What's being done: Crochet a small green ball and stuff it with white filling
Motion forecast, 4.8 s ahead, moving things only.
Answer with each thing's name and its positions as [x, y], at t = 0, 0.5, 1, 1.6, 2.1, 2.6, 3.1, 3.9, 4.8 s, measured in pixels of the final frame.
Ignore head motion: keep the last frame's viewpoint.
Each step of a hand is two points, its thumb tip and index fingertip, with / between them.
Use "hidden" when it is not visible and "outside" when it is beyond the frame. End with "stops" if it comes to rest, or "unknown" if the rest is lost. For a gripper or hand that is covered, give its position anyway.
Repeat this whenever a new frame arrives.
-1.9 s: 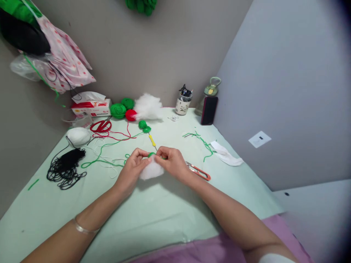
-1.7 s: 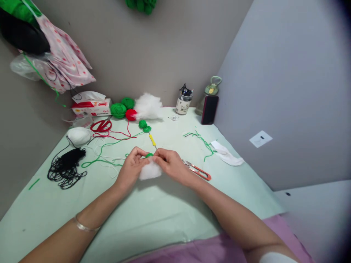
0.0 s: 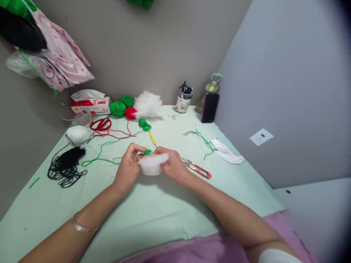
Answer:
small green crocheted ball: [148, 152] [149, 153] [146, 154] hidden hidden hidden [146, 160] hidden hidden
wad of white filling: [152, 164] [155, 164] [149, 166] [154, 159] [151, 156] [148, 154] [146, 149] [150, 152] [150, 153]
left hand: [152, 159]/[144, 153] [152, 158]/[146, 153] [149, 161]/[141, 156] [152, 159]/[143, 152] [152, 160]/[143, 153] [151, 157]/[149, 156] [147, 153]/[149, 153] [153, 155]/[153, 151] [153, 158]/[150, 156]
right hand: [159, 164]/[153, 163] [155, 158]/[157, 163] [159, 169]/[152, 168] [160, 162]/[161, 166] [158, 161]/[161, 163] [155, 159]/[156, 164] [153, 151]/[159, 155] [157, 157]/[160, 162] [153, 160]/[157, 166]

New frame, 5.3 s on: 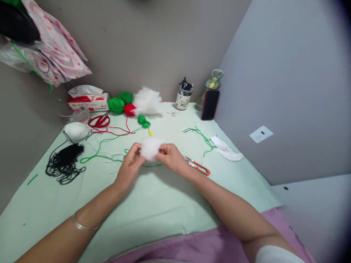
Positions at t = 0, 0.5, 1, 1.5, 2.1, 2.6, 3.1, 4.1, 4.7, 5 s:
wad of white filling: [150, 149] [149, 150] [148, 147] [146, 147] [152, 146] [148, 149] [143, 146] [144, 144] [140, 145] [141, 144]
left hand: [149, 156]/[146, 153] [153, 157]/[148, 152] [150, 156]/[147, 152] [149, 157]/[146, 151] [148, 150]/[148, 151] [153, 157]/[153, 148] [149, 155]/[148, 150] [151, 153]/[151, 150] [148, 155]/[144, 153] [147, 154]/[144, 156]
right hand: [153, 156]/[158, 158] [157, 158]/[160, 161] [156, 156]/[159, 158] [151, 159]/[156, 162] [154, 155]/[154, 157] [154, 154]/[155, 159] [150, 159]/[152, 162] [152, 154]/[155, 158] [148, 158]/[148, 164] [150, 151]/[151, 152]

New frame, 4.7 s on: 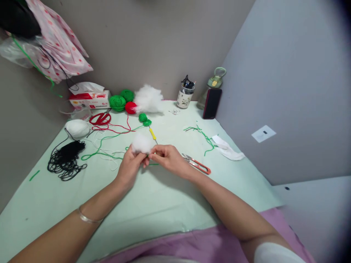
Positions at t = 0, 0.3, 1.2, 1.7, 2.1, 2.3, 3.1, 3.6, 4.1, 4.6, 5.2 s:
small green crocheted ball: hidden hidden hidden [148, 147] [146, 148] [145, 146] [149, 146] [157, 139] hidden hidden hidden
wad of white filling: [142, 143] [143, 142] [152, 150] [156, 158] [150, 165] [148, 163] [150, 165] [160, 154] [153, 153] [149, 149] [158, 155]
left hand: [149, 153]/[146, 151] [149, 151]/[145, 153] [146, 155]/[151, 144] [154, 151]/[149, 145] [150, 149]/[146, 145] [149, 148]/[146, 143] [151, 148]/[147, 143] [150, 149]/[154, 145] [152, 151]/[150, 145] [148, 153]/[141, 149] [154, 156]/[153, 160]
right hand: [150, 156]/[150, 162] [151, 148]/[152, 150] [157, 151]/[158, 152] [153, 149]/[156, 155] [150, 158]/[152, 161] [156, 151]/[156, 150] [153, 151]/[159, 158] [159, 146]/[167, 154] [156, 155]/[156, 161] [151, 159]/[151, 163] [150, 162]/[152, 162]

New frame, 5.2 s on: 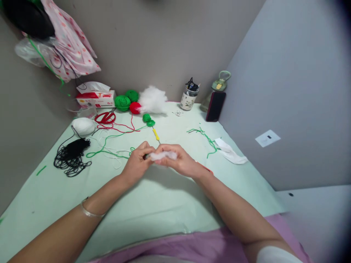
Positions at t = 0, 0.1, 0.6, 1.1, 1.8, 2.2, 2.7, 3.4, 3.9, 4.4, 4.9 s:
small green crocheted ball: hidden hidden hidden hidden hidden [157, 147] [154, 147] [154, 149] [149, 151] stops
wad of white filling: [163, 156] [167, 166] [164, 128] [154, 115] stops
left hand: [158, 156]/[157, 160] [154, 154]/[155, 158] [155, 157]/[157, 156] [152, 146]/[152, 147] [154, 150]/[149, 146] [151, 143]/[154, 152] [157, 149]/[157, 145] [154, 147]/[151, 151] [156, 153]/[151, 152] [155, 146]/[163, 146] [156, 152]/[153, 150]
right hand: [155, 162]/[156, 162] [164, 177]/[163, 180] [170, 140]/[169, 126] [155, 156]/[154, 158] [153, 152]/[159, 160] [158, 153]/[166, 159] [159, 154]/[163, 160] [157, 154]/[162, 160] [156, 158]/[158, 162] [159, 150]/[163, 154] [155, 158]/[156, 163]

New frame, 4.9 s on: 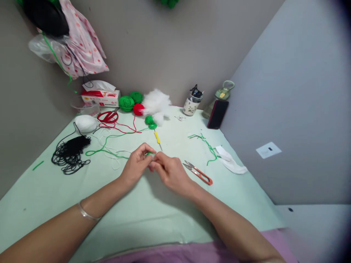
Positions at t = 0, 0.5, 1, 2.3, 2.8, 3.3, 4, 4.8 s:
right hand: [156, 161]/[156, 167] [155, 156]/[161, 161] [155, 162]/[156, 167] [157, 158]/[163, 164] [155, 161]/[157, 161] [159, 155]/[165, 162] [154, 155]/[161, 162] [155, 158]/[160, 165]

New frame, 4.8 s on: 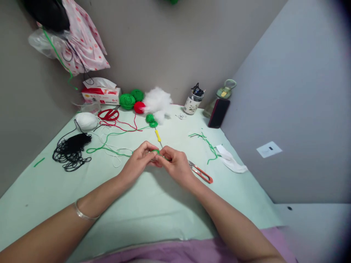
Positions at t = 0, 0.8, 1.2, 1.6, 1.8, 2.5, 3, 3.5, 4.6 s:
small green crocheted ball: [157, 152] [153, 151] [155, 151] [154, 150] [156, 148] [140, 137] [145, 141] [147, 145] [152, 148]
yellow crochet hook: [159, 137] [159, 137] [159, 137] [159, 137] [159, 137] [157, 136] [165, 140] [161, 163] [164, 167]
left hand: [159, 152]/[157, 151] [158, 154]/[154, 150] [159, 152]/[155, 149] [157, 150]/[153, 147] [158, 149]/[158, 145] [143, 138]/[144, 132] [148, 143]/[148, 137] [150, 146]/[152, 140] [154, 150]/[156, 145]
right hand: [156, 157]/[161, 163] [154, 154]/[161, 162] [157, 153]/[163, 160] [155, 156]/[159, 162] [156, 152]/[160, 160] [160, 142]/[160, 140] [165, 144]/[164, 145] [157, 159]/[153, 159] [158, 158]/[155, 159]

